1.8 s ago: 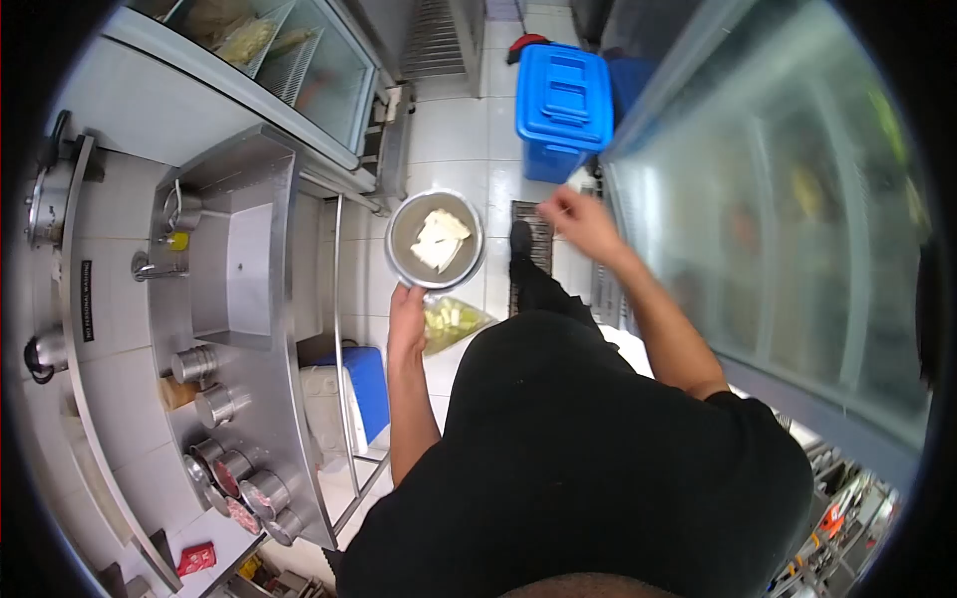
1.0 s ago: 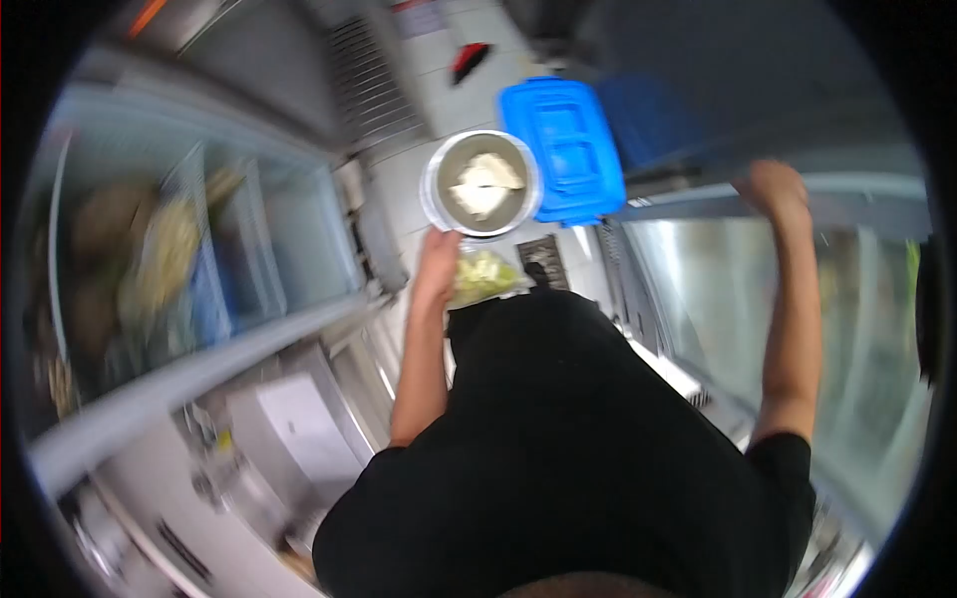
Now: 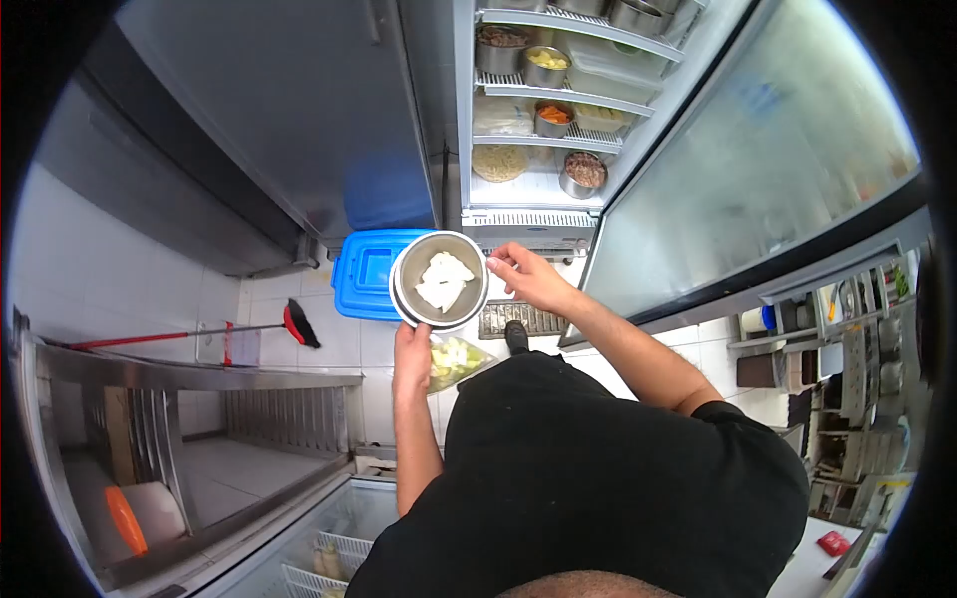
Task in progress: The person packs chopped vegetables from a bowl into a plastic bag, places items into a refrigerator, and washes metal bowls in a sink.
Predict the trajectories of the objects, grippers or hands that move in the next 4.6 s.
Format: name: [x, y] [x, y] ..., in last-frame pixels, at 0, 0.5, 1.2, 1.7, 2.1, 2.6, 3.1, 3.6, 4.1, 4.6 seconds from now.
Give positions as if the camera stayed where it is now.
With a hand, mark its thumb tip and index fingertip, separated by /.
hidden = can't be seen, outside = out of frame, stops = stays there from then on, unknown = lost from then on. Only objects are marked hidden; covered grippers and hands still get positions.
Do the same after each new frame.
metal bowl of white food pieces: [443, 278] [451, 278] [464, 279] [476, 243] [559, 183] [500, 118] [487, 110] stops
small empty metal bowl: hidden hidden hidden [434, 301] [435, 275] [434, 280] [434, 283] [455, 270] [442, 286] [447, 295]
fogged glass refrigerator door: [748, 187] [748, 187] [748, 187] [748, 187] [748, 187] [748, 187] [748, 187] [815, 228] [836, 226] [852, 280]
right hand: [490, 262]/[495, 260] [488, 272]/[499, 246] [502, 262]/[500, 238] [512, 228]/[520, 222] [580, 198]/[583, 198] [515, 116]/[517, 119] [613, 313]/[606, 316] [894, 362]/[891, 344] [878, 394]/[872, 389] [776, 441]/[793, 435]

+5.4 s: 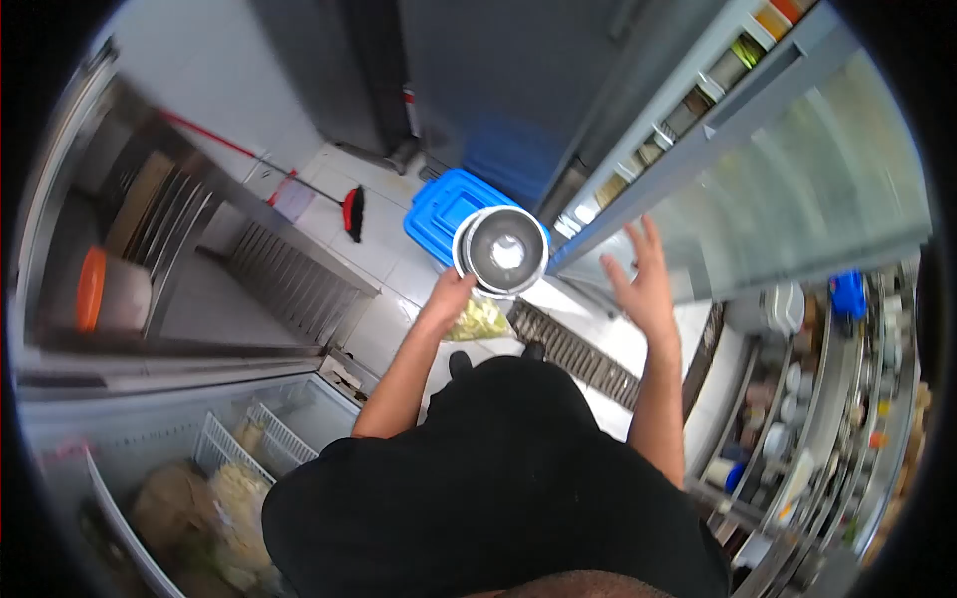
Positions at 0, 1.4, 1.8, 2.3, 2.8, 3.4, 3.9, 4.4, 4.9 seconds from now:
small empty metal bowl: [504, 248] [536, 524] [580, 557] stops
plastic bag of chopped vegetables: [480, 318] [560, 468] [603, 495] [650, 392] hidden hidden hidden hidden hidden
left hand: [476, 276]/[482, 267] [565, 505]/[562, 501] [600, 532]/[593, 523] [634, 416]/[642, 414] [632, 423]/[637, 415] [608, 426]/[615, 415] [606, 434]/[612, 425] [603, 435]/[608, 427] [599, 442]/[603, 435]
right hand: [608, 259]/[630, 225] [499, 274]/[484, 268] [536, 388]/[515, 388] [510, 533]/[498, 535] [441, 525]/[427, 523] [436, 500]/[435, 495] [434, 496]/[433, 490] [431, 500]/[431, 494] [428, 503]/[428, 497]

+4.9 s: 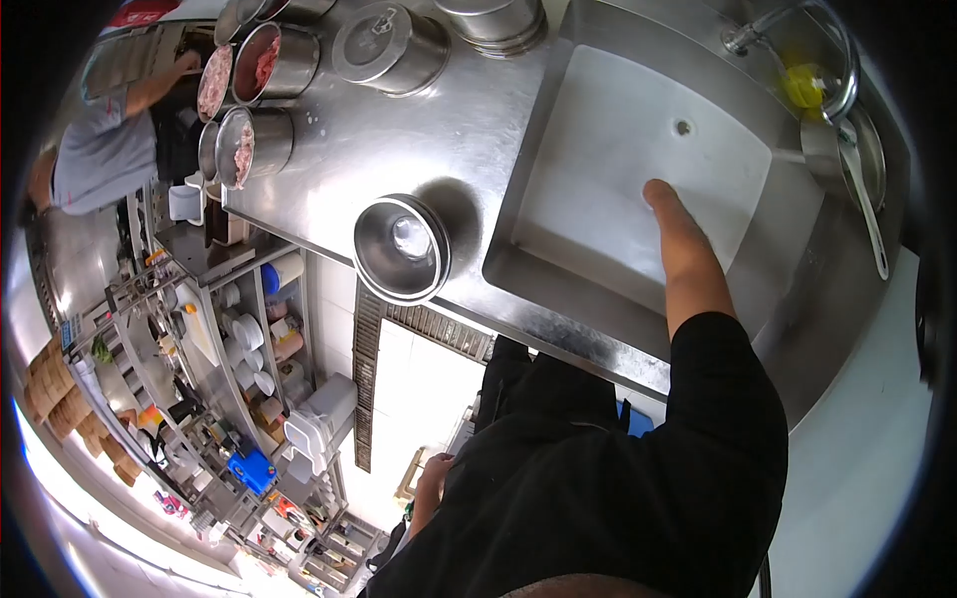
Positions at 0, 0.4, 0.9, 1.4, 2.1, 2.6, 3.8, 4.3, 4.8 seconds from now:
plastic bag of chopped vegetables: hidden hidden hidden hidden [437, 457] [412, 462] hidden [382, 390] [490, 437]
left hand: [460, 462]/[456, 455] [465, 456]/[463, 459] [459, 451]/[457, 454] [429, 448]/[429, 441] [428, 445]/[432, 439] [395, 444]/[403, 446] [369, 411]/[366, 406] [407, 391]/[402, 382] [515, 431]/[511, 424]
right hand: [647, 191]/[647, 195] [649, 187]/[650, 191] [648, 197]/[650, 198] [645, 214]/[648, 212] [471, 337]/[475, 336] [225, 266]/[223, 260] [527, 530]/[488, 477] outside/[596, 581] [587, 496]/[588, 491]

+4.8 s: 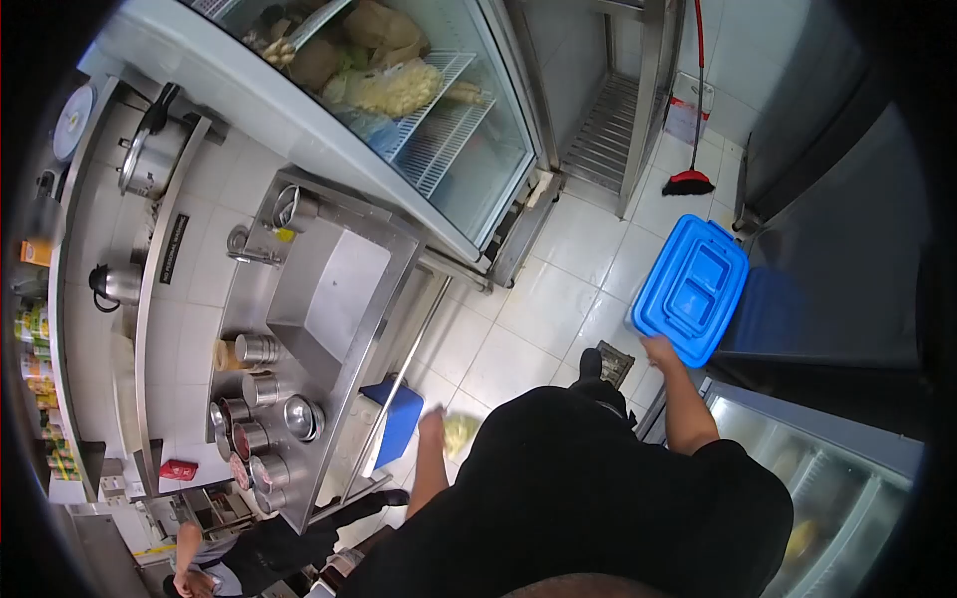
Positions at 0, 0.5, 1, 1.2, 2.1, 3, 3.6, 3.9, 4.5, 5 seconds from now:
plastic bag of chopped vegetables: [459, 434] [646, 253] [681, 385] [691, 347] [707, 198] hidden hidden hidden hidden hidden
clear glass refrigerator door: [381, 97] [381, 97] [338, 43] [329, 50] outside outside outside outside [407, 46] [407, 46]
left hand: [442, 407]/[446, 411] [568, 207]/[572, 201] outside outside outside [729, 115]/[695, 122] [729, 76]/[691, 71] [694, 63]/[668, 58] [508, 439]/[505, 440] [505, 433]/[504, 442]
right hand: [636, 337]/[642, 338] [660, 247]/[643, 241] [692, 378]/[687, 377] [667, 406]/[663, 404] [707, 185]/[707, 186] unknown

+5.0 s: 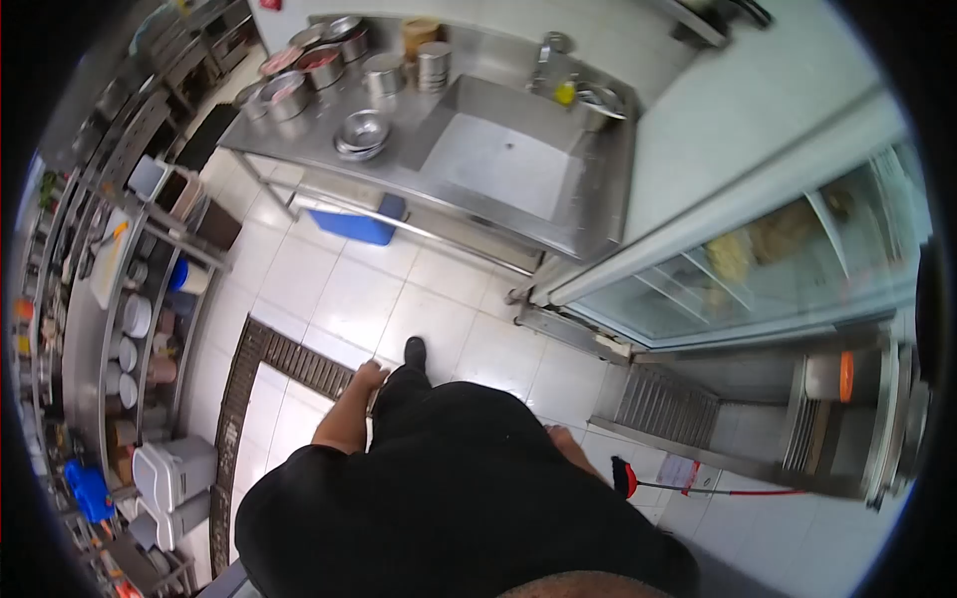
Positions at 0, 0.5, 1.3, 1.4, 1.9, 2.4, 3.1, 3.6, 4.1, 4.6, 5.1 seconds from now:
small empty metal bowl: [363, 130] [363, 130] [363, 130] [363, 130] [365, 134] [454, 126] [515, 126] [506, 127] [496, 118] [506, 121] [539, 124]
empty metal bowl: hidden hidden hidden hidden [402, 105] [489, 88] hidden hidden hidden [545, 79] [545, 79]
empty metal bowl: hidden hidden hidden hidden [385, 149] [483, 136] hidden hidden hidden hidden hidden
blue-grey scouring pad: hidden hidden [589, 97] [589, 97] [589, 97] [589, 97] [557, 84] [520, 131] [519, 103] [535, 132] [549, 160]
left hand: [388, 371]/[376, 367] [325, 336]/[325, 344] [332, 243]/[327, 250] [333, 198]/[324, 206] [359, 145]/[349, 151] [437, 124]/[436, 123] [506, 114]/[506, 118] [504, 107]/[499, 116] [496, 122]/[498, 127] [520, 125]/[520, 128] [529, 107]/[532, 101]
right hand: [541, 428]/[542, 430] [491, 275]/[494, 280] [528, 87]/[544, 81] [527, 85]/[544, 76] [519, 93]/[527, 94] [565, 87]/[568, 87] [566, 82]/[570, 80] [503, 133]/[503, 129] [512, 103]/[516, 99] [536, 104]/[526, 113] [559, 151]/[551, 153]

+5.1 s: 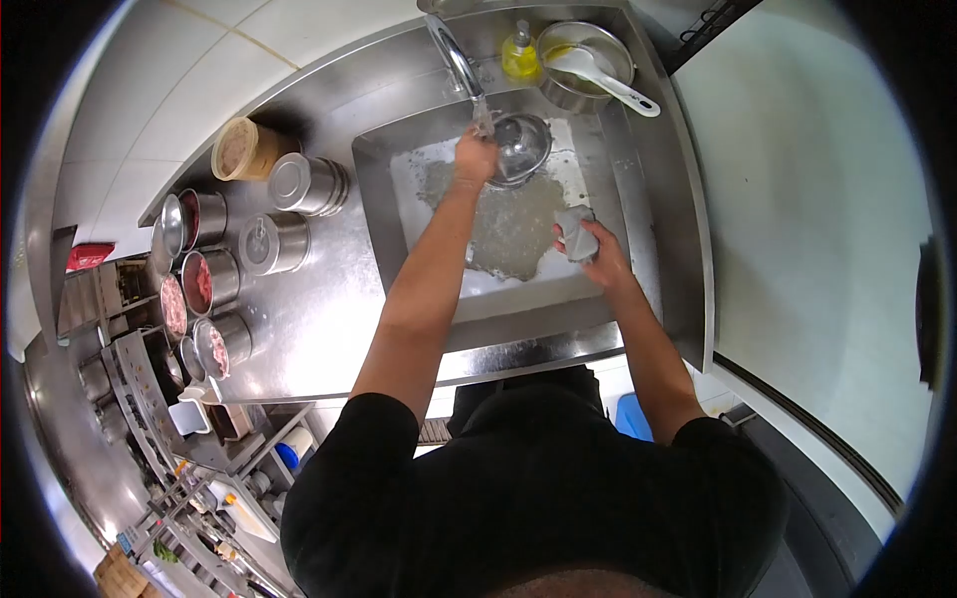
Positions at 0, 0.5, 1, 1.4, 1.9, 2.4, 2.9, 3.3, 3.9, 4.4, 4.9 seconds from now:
small empty metal bowl: [516, 148] [532, 139] [506, 157] [375, 232] [346, 284] stops
empty metal bowl: [511, 164] [511, 164] [511, 164] [511, 164] [511, 164] [531, 166] [513, 174] [511, 183] [487, 192] [497, 195] [500, 152]
blue-grey scouring pad: [576, 233] [583, 230] [571, 223] [570, 238] [565, 227] [576, 241] [497, 162] [472, 184] [487, 216] [501, 141] [558, 213]
left hand: [488, 144]/[483, 122] [508, 131]/[507, 111] [478, 149]/[478, 133] [358, 259]/[356, 223] [443, 243]/[421, 216] [495, 178]/[484, 172] [481, 171]/[473, 161] [469, 179]/[465, 177] [462, 200]/[465, 202] [494, 208]/[496, 213] [478, 170]/[473, 161]
right hand: [584, 219]/[570, 213] [599, 222]/[573, 215] [592, 210]/[554, 206] [582, 227]/[559, 220] [580, 217]/[558, 213] [592, 231]/[569, 224] [493, 179]/[504, 157] [485, 197]/[479, 186] [491, 226]/[492, 217] [499, 145]/[491, 143] [558, 205]/[558, 200]

